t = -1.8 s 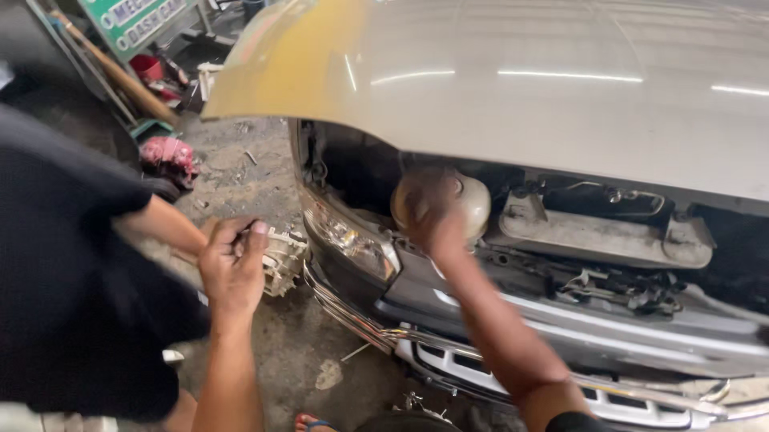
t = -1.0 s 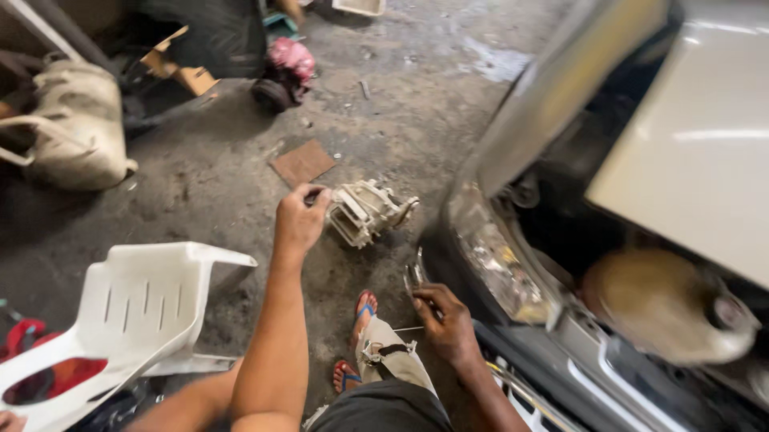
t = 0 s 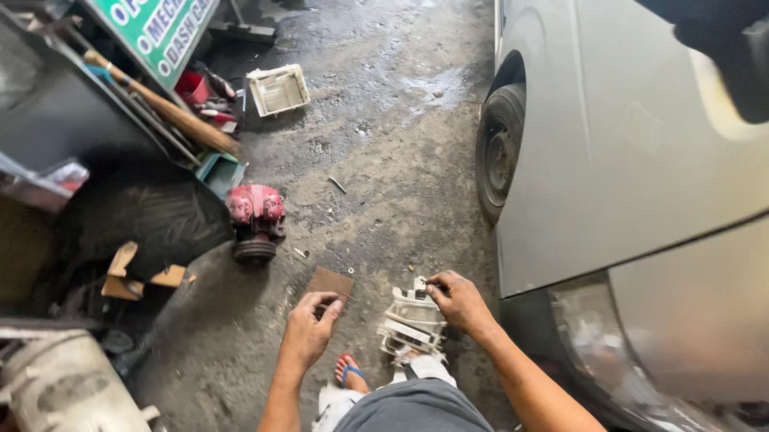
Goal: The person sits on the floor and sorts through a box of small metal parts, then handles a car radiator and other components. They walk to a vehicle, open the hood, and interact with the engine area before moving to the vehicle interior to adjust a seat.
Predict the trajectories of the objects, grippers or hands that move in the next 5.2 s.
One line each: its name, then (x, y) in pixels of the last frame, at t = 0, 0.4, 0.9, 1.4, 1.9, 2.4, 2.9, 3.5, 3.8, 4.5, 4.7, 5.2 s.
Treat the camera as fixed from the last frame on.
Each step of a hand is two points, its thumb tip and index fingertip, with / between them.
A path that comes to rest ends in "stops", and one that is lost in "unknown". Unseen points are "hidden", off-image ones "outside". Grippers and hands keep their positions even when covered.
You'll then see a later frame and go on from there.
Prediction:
left hand: (338, 305)/(334, 297) (320, 192)/(319, 189) (345, 44)/(344, 43) outside outside outside outside outside outside outside outside outside
right hand: (426, 288)/(427, 280) (385, 206)/(386, 205) (394, 35)/(397, 36) outside outside outside outside outside outside outside outside outside

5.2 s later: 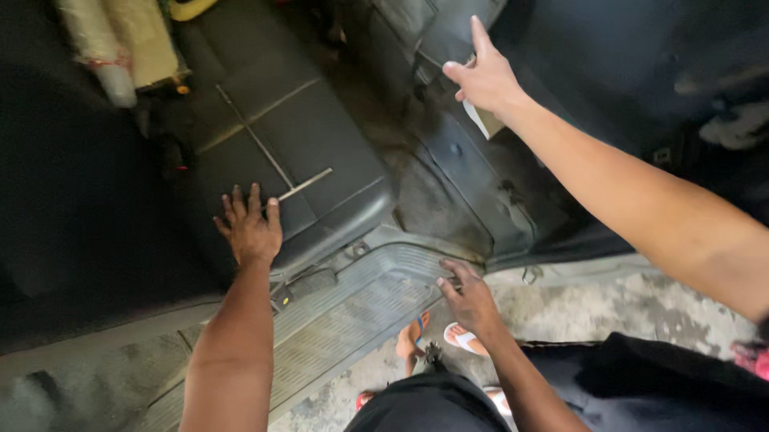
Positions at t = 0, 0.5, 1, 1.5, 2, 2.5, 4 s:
left hand: (273, 201)/(253, 185) (266, 141)/(240, 128) (274, 156)/(250, 144) (278, 163)/(255, 148) (274, 164)/(251, 148) (274, 167)/(251, 149) (275, 161)/(250, 142)
right hand: (441, 282)/(443, 265) (416, 213)/(419, 197) outside outside outside outside outside

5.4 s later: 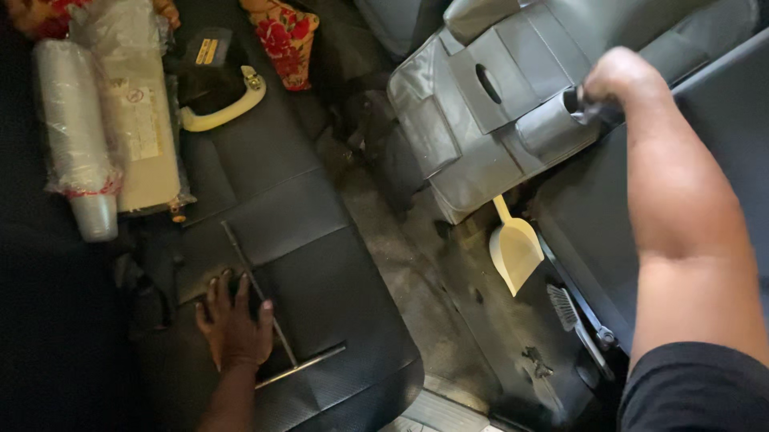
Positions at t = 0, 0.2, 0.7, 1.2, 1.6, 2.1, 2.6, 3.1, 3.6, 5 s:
left hand: (269, 300)/(243, 276) (268, 298)/(242, 276) (268, 299)/(241, 275) (264, 297)/(239, 274) (262, 300)/(236, 274) (347, 222)/(333, 203) (350, 224)/(342, 206) (352, 224)/(344, 205) (590, 137)/(602, 109) (544, 123)/(535, 124)
right hand: (549, 90)/(550, 89) (564, 111)/(550, 106) (556, 124)/(550, 130) (555, 122)/(553, 130) (555, 128)/(558, 135) (546, 138)/(545, 144) (543, 133)/(545, 141) (575, 106)/(563, 98) (606, 158)/(587, 131) (523, 146)/(534, 154)

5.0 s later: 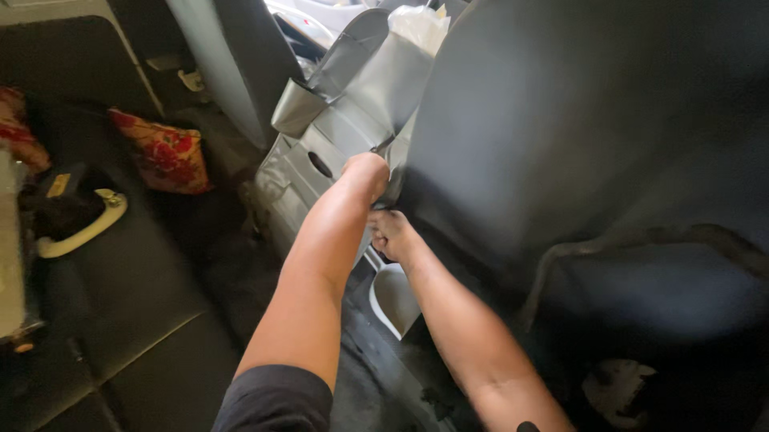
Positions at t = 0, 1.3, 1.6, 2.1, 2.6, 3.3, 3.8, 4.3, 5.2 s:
left hand: (370, 190)/(368, 192) (378, 204)/(372, 196) (375, 196)/(367, 194) (381, 206)/(370, 214) (373, 193)/(366, 186) (366, 199)/(359, 173) (367, 194)/(354, 178) (343, 217)/(364, 228) (353, 179)/(354, 180)
right hand: (361, 212)/(371, 217) (371, 219)/(370, 217) (375, 216)/(372, 212) (373, 219)/(374, 216) (366, 220)/(364, 217) (352, 226)/(353, 226) (352, 228)/(352, 227) (364, 225)/(365, 221) (355, 224)/(352, 223)

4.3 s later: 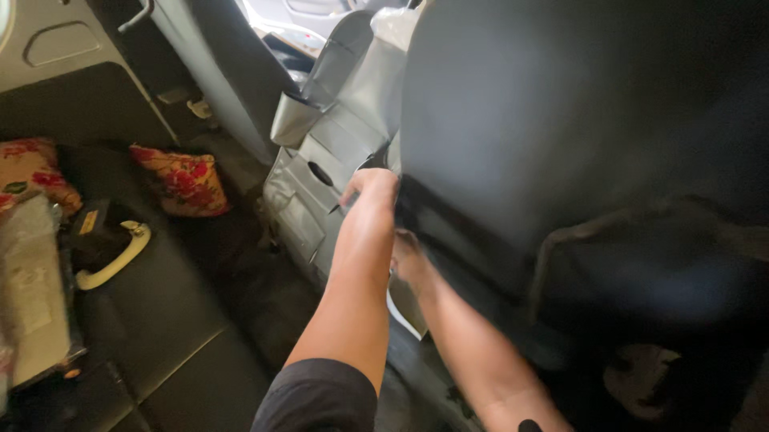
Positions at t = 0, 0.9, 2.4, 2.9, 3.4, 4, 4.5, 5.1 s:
gray seat-back organizer: (342, 156) (342, 156) (311, 131) (321, 132) (314, 138) stops
left hand: (351, 225)/(374, 233) (358, 187)/(359, 187) (366, 196)/(370, 178) (360, 186)/(361, 194) (374, 189)/(373, 190) (363, 188)/(361, 192) (373, 195)/(367, 193) (371, 194)/(365, 194)
right hand: (375, 230)/(376, 226) (366, 230)/(364, 229) (374, 176)/(378, 181) (377, 169)/(383, 174) (390, 174)/(396, 180) (385, 175)/(387, 178) stops

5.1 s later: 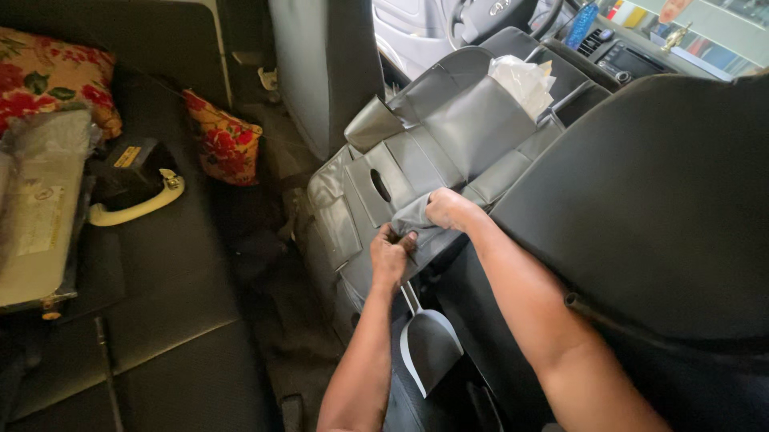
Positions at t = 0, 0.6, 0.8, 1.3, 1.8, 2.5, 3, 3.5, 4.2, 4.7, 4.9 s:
small metal screw: hidden hidden hidden hidden hidden hidden hidden hidden hidden (361, 288) (331, 303)
left hand: (415, 234)/(408, 231) (422, 219)/(406, 199) (425, 231)/(409, 210) (417, 226)/(407, 214) (419, 235)/(406, 215) (413, 238)/(398, 213) (413, 225)/(414, 224) (422, 233)/(419, 229) (413, 242)/(414, 245) (342, 272)/(380, 268) (316, 285)/(351, 281)
right hand: (434, 214)/(429, 221) (435, 209)/(435, 201) (438, 221)/(429, 215) (432, 210)/(428, 204) (436, 223)/(426, 223) (430, 233)/(427, 237) (438, 207)/(432, 206) (442, 215)/(439, 221) (448, 207)/(444, 206) (394, 229)/(390, 235) (423, 226)/(419, 232)

